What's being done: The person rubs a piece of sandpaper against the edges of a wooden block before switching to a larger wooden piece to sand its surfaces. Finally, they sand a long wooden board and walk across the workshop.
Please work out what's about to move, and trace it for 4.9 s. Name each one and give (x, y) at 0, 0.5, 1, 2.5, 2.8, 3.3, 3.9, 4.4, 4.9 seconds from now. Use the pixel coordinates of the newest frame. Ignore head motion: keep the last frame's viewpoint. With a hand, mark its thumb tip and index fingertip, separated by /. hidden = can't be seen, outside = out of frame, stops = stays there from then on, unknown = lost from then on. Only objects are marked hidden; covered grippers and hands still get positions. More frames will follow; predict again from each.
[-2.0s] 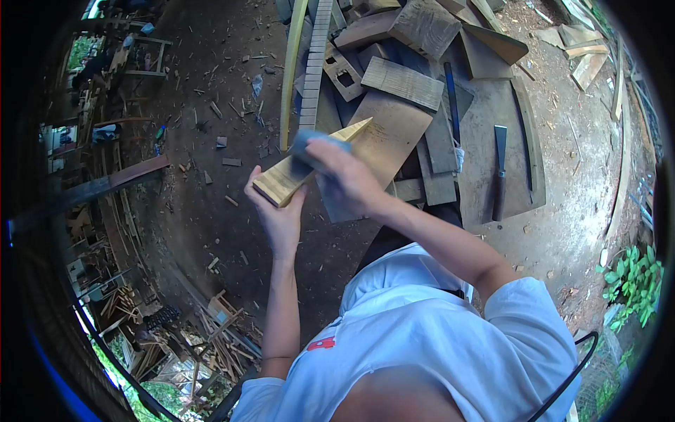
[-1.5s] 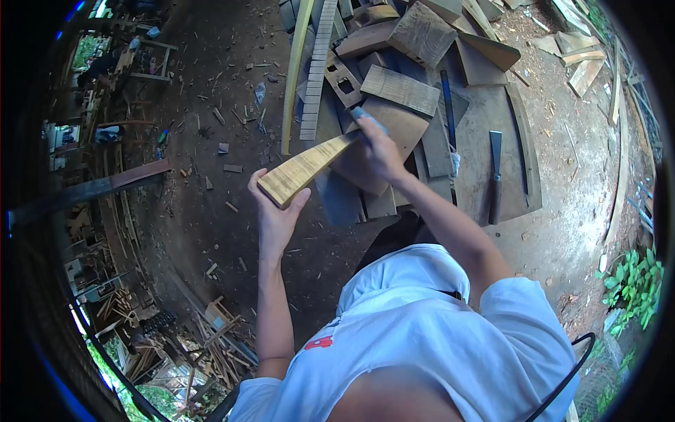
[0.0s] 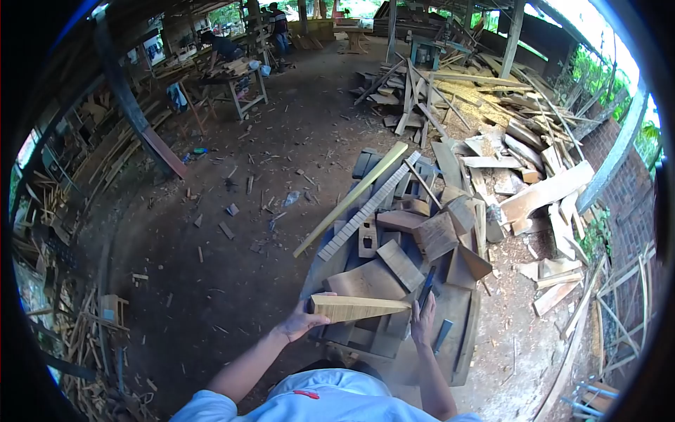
dark sandpaper sheet: (426, 287) (432, 313) stops
curved tapered wooden block: (359, 307) (374, 306) (388, 304) (417, 284) stops
long grey wooden strip with cross grooves: (371, 207) (371, 207) (371, 207) (366, 204) (374, 213) (374, 223) stops
long yellow curved wooden strip: (352, 196) (352, 196) (352, 196) (352, 196) (352, 196) (354, 197) (365, 201) (359, 204) (349, 212)
left hand: (329, 323)/(334, 298) (346, 306)/(345, 293) (309, 332)/(311, 325) (338, 258)/(335, 258) (347, 274)/(346, 278) (305, 253)/(297, 237) (335, 262)/(328, 261) (327, 267)/(320, 254) (349, 300)/(352, 281)
right hand: (413, 302)/(431, 289) (384, 337)/(394, 326) (388, 333)/(397, 331) (369, 336)/(375, 329) (358, 326)/(364, 321) (355, 329)/(360, 324) (354, 328)/(359, 325) (421, 311)/(423, 310) (476, 270)/(481, 266)

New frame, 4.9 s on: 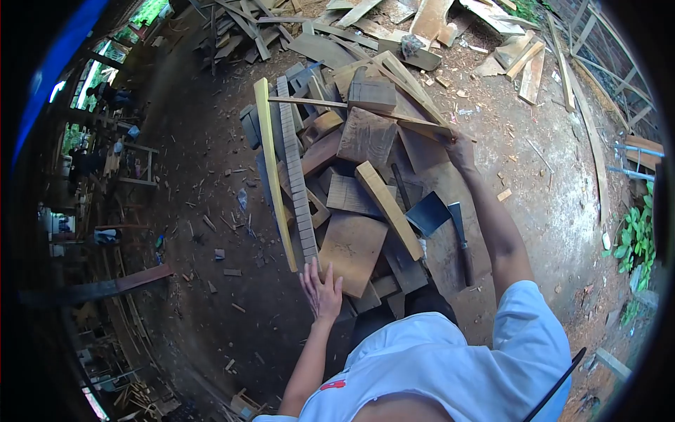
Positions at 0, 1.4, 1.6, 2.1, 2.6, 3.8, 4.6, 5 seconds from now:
dark sandpaper sheet: (428, 214) (428, 214) (428, 214) (427, 208) (402, 216) (362, 235) (347, 253) (368, 219)
angular slotted wooden bracket piece: (425, 141) (343, 264) (347, 259) (347, 259) (349, 250) (343, 260) (334, 262) (346, 254)
left hand: (341, 280)/(327, 263) outside/(172, 373) outside/(163, 385) outside/(160, 326) (358, 274)/(351, 263) (347, 272)/(341, 266) (342, 272)/(338, 262) (345, 267)/(341, 263)
right hand: (437, 137)/(439, 127) (347, 284)/(353, 259) (375, 272)/(374, 253) (425, 228)/(429, 202) (400, 227)/(395, 214) (373, 253)/(357, 240) (356, 271)/(342, 251) (377, 235)/(369, 220)

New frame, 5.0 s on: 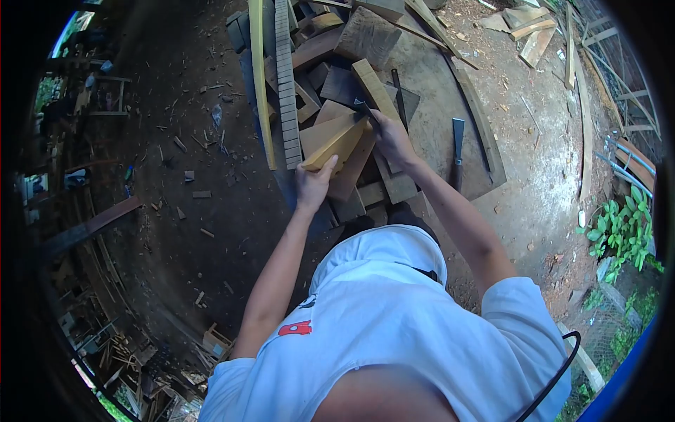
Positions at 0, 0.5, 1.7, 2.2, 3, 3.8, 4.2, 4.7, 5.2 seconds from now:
dark sandpaper sheet: (365, 111) (343, 126) (356, 116) (426, 133) (372, 120) (384, 110) (372, 167) (359, 174) (344, 188)
angular slotted wooden bracket piece: (336, 147) (338, 152) (339, 131) (344, 135) (351, 146) (346, 150) (340, 149) (339, 149) (342, 142)
left hand: (336, 159)/(329, 156) (311, 143)/(327, 131) (340, 142)/(341, 124) (351, 148)/(355, 143) (354, 137)/(356, 124) (338, 138)/(332, 119) (343, 129)/(338, 119) (341, 124)/(334, 116) (341, 123)/(336, 117)
right hand: (374, 128)/(366, 111) (350, 151)/(338, 123) (351, 125)/(349, 132) (420, 136)/(415, 148) (374, 133)/(367, 114) (385, 131)/(380, 111) (373, 186)/(358, 162) (359, 191)/(347, 170) (350, 204)/(335, 186)

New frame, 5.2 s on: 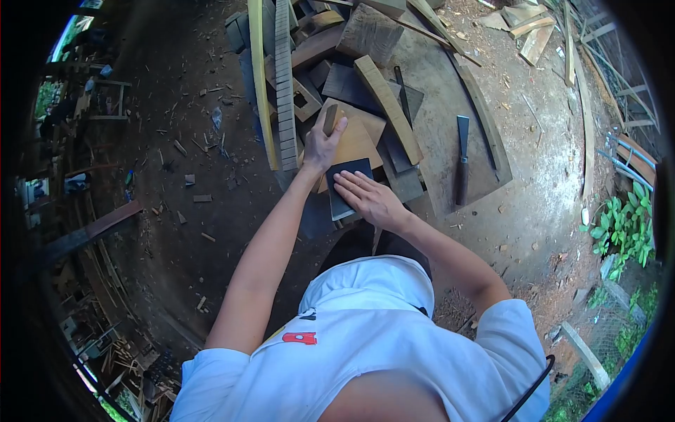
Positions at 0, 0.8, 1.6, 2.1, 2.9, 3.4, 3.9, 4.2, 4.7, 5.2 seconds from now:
dark sandpaper sheet: (349, 187) (388, 152) (339, 155) (377, 132) (380, 135) (389, 148) (374, 133) (374, 142) (365, 129) (369, 125)
angular slotted wooden bracket piece: (346, 140) (347, 143) (329, 157) (341, 152) (340, 147) (332, 166) (344, 163) (340, 161) (335, 152) (332, 150)
left hand: (345, 119)/(339, 115) (341, 134)/(314, 121) (349, 173)/(333, 145) (355, 172)/(342, 147) (354, 174)/(336, 144) (330, 194)/(313, 168) (354, 185)/(347, 143) (350, 182)/(341, 132) (340, 168)/(316, 134) (332, 161)/(305, 136)
right hand: (355, 204)/(339, 185) (380, 160)/(381, 145) (351, 175)/(333, 152) (376, 153)/(370, 130) (379, 140)/(375, 126) (379, 162)/(377, 144) (376, 155)/(375, 135) (374, 161)/(372, 140) (368, 149)/(359, 128) (373, 135)/(367, 125)

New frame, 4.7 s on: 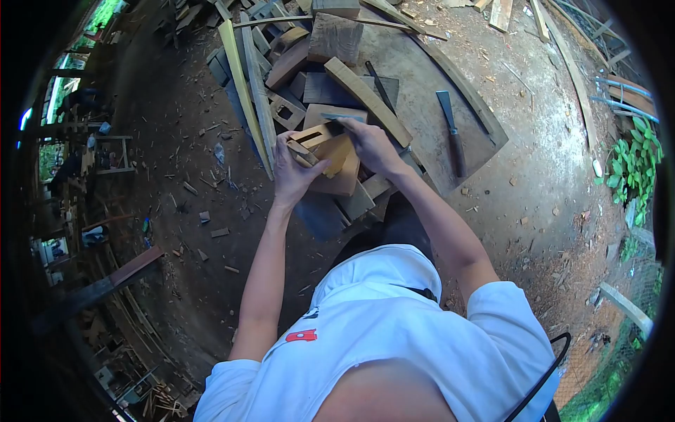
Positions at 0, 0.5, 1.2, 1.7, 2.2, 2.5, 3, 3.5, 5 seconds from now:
dark sandpaper sheet: (343, 119) (348, 117) (349, 119) (323, 140) (336, 143) (342, 142) (339, 128) (312, 189) (375, 128)
angular slotted wooden bracket piece: (319, 146) (316, 145) (314, 143) (303, 163) (315, 176) (315, 169) (322, 171) (327, 163) (332, 162)
left hand: (328, 161)/(298, 133) (319, 156)/(288, 138) (310, 152)/(282, 137) (314, 182)/(282, 158) (336, 192)/(296, 170) (329, 185)/(296, 162) (339, 186)/(306, 160) (344, 199)/(303, 167) (340, 184)/(319, 159)
right hand: (350, 137)/(337, 120) (354, 125)/(347, 117) (352, 126)/(348, 120) (337, 163)/(323, 141) (348, 163)/(335, 145) (352, 161)/(341, 142) (348, 150)/(334, 133) (336, 207)/(310, 189) (374, 137)/(372, 127)

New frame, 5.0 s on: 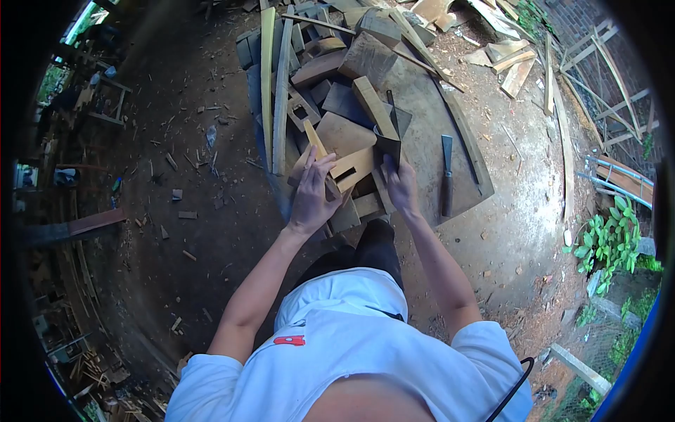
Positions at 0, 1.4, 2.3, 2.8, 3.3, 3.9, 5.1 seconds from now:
dark sandpaper sheet: (388, 150) (366, 172) (364, 166) (355, 186) (354, 180) (370, 141) (387, 139)
angular slotted wooden bracket piece: (342, 169) (334, 164) (339, 162) (339, 158) (339, 154) (340, 160) (340, 164)
left hand: (343, 191)/(334, 162) (328, 134)/(326, 127) (311, 130)/(305, 124) (317, 132)/(310, 127) (318, 135)/(310, 128) (317, 134)/(311, 127) (324, 139)/(301, 131)
right hand: (385, 157)/(385, 149) (366, 188)/(361, 167) (360, 191)/(364, 165) (357, 209)/(355, 176) (355, 205)/(353, 173) (366, 163)/(366, 135) (382, 141)/(378, 141)

